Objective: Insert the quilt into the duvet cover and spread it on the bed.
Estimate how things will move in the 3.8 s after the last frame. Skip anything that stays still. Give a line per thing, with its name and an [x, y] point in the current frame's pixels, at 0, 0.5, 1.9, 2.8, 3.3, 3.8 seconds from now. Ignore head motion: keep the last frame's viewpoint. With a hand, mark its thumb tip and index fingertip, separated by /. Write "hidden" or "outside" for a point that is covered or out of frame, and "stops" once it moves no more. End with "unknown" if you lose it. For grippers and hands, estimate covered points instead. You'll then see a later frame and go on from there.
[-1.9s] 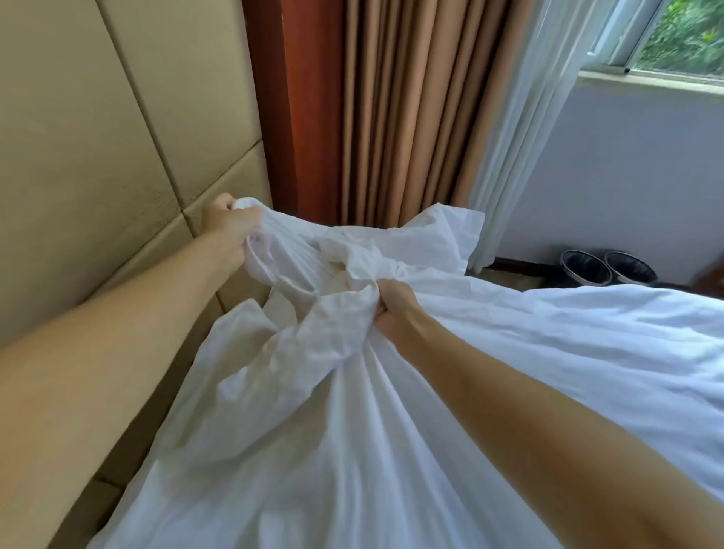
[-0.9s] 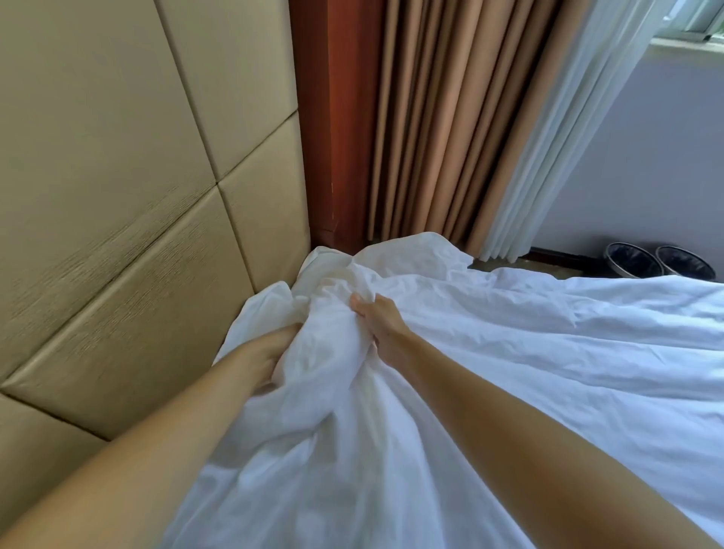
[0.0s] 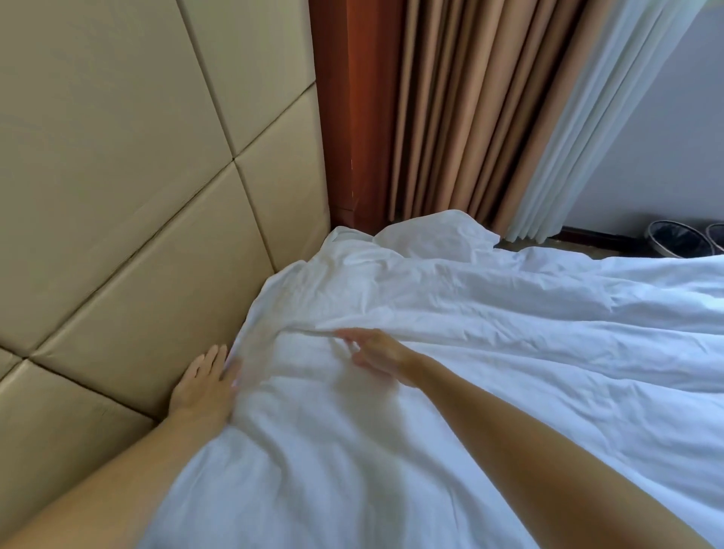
white quilt in duvet cover: [486, 374] [489, 344] [530, 349] [559, 298] [507, 275] [484, 308]
left hand: [240, 382]/[240, 346] [375, 287]/[368, 261] [411, 265]/[406, 294] [332, 181]/[331, 171] [355, 173]/[336, 148] [350, 280]/[339, 273]
right hand: [362, 360]/[333, 338] [425, 314]/[417, 318] [453, 298]/[449, 292] [397, 215]/[372, 199] [390, 231]/[380, 218] [390, 315]/[406, 297]

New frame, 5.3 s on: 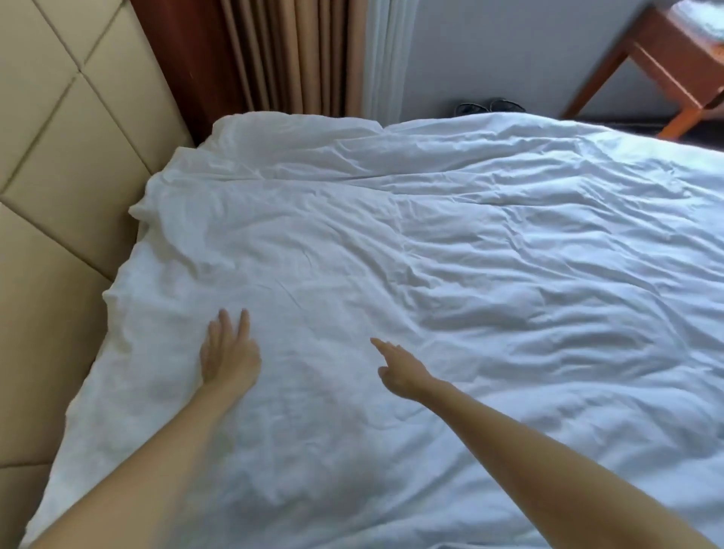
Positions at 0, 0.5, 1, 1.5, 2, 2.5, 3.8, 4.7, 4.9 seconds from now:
white quilt in duvet cover: [452, 294] [452, 294] [520, 414] [498, 437] [475, 474] [448, 486] [582, 410] [647, 438] [642, 443]
left hand: [247, 337]/[239, 308] [364, 530]/[353, 487] outside outside outside outside outside outside outside
right hand: [385, 366]/[374, 335] [516, 520]/[486, 484] outside outside outside outside outside outside outside

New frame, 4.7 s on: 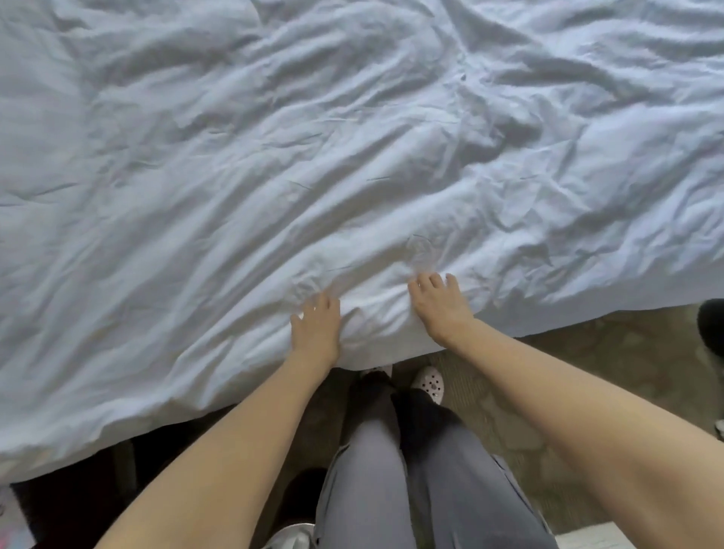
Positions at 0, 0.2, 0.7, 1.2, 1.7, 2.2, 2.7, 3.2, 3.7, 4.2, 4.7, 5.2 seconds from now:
white quilt in duvet cover: [317, 147] [321, 159] [335, 136] [310, 164] [374, 140] [550, 123] [681, 69] [722, 55] outside [698, 98] [669, 96] [551, 130]
left hand: [324, 339]/[329, 303] [321, 325]/[329, 318] [320, 363]/[313, 342] [284, 353]/[289, 355] [402, 258]/[412, 251] [560, 259]/[541, 255] outside outside outside outside [712, 220]/[706, 222] [595, 180]/[585, 151]
right hand: [435, 311]/[416, 276] [434, 290]/[421, 290] [427, 318]/[424, 310] [416, 343]/[418, 350] [486, 255]/[466, 234] [666, 251]/[637, 212] outside outside outside outside outside [664, 175]/[637, 155]

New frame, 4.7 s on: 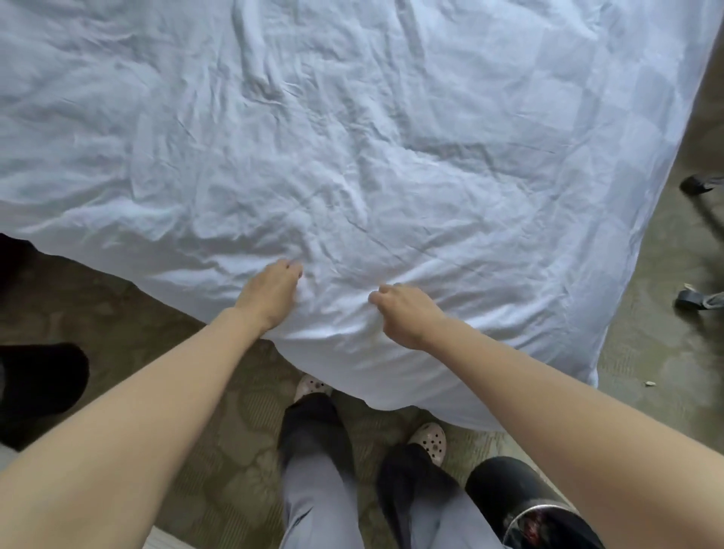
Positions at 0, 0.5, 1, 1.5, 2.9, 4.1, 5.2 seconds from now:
white quilt in duvet cover: [317, 141] [276, 140] [241, 155] [286, 75] stops
left hand: [283, 276]/[293, 280] [234, 187]/[250, 159] [202, 256]/[212, 225] [98, 306]/[91, 319] outside outside/[721, 130] outside
right hand: [390, 305]/[377, 302] [281, 213]/[267, 181] [233, 278]/[243, 263] [170, 321]/[168, 331] outside outside outside

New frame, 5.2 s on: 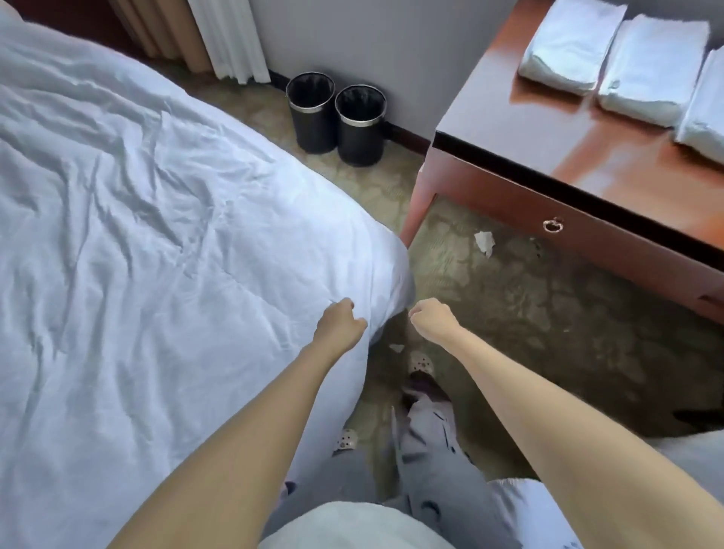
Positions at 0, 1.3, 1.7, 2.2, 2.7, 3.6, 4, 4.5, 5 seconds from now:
white quilt in duvet cover: [136, 272] [191, 302] [181, 309] [200, 313] [97, 278] [97, 278] [97, 278] [82, 233] [39, 154]
left hand: [362, 315]/[351, 304] [362, 323]/[351, 310] [346, 316]/[352, 315] [361, 321]/[362, 308] [308, 276]/[308, 265] [244, 161]/[245, 166] [226, 166]/[218, 176] [182, 157]/[168, 165] [159, 92]/[162, 100]
right hand: [419, 315]/[411, 317] [424, 255]/[423, 249] [387, 268]/[373, 292] [429, 299]/[448, 292] [370, 242]/[368, 242] [279, 128]/[278, 123] [243, 121]/[231, 132] [191, 121]/[171, 126] [170, 60]/[175, 71]

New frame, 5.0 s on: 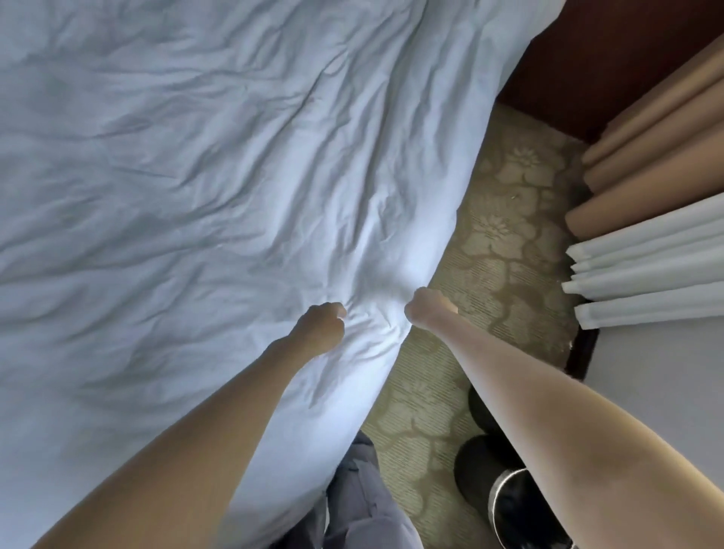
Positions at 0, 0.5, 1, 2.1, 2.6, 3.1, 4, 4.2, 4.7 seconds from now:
white quilt in duvet cover: [204, 192] [285, 128] [331, 90] [395, 135] [411, 168] [431, 62] outside outside outside
left hand: [330, 321]/[342, 310] [429, 239]/[417, 221] [436, 171]/[429, 157] [452, 239]/[445, 227] [514, 262]/[501, 274] [525, 132]/[536, 120] outside outside outside/[525, 6]
right hand: [422, 306]/[417, 307] [501, 214]/[491, 205] [480, 114]/[482, 125] [515, 139]/[515, 141] [529, 166]/[537, 168] [575, 80]/[565, 93] outside outside outside

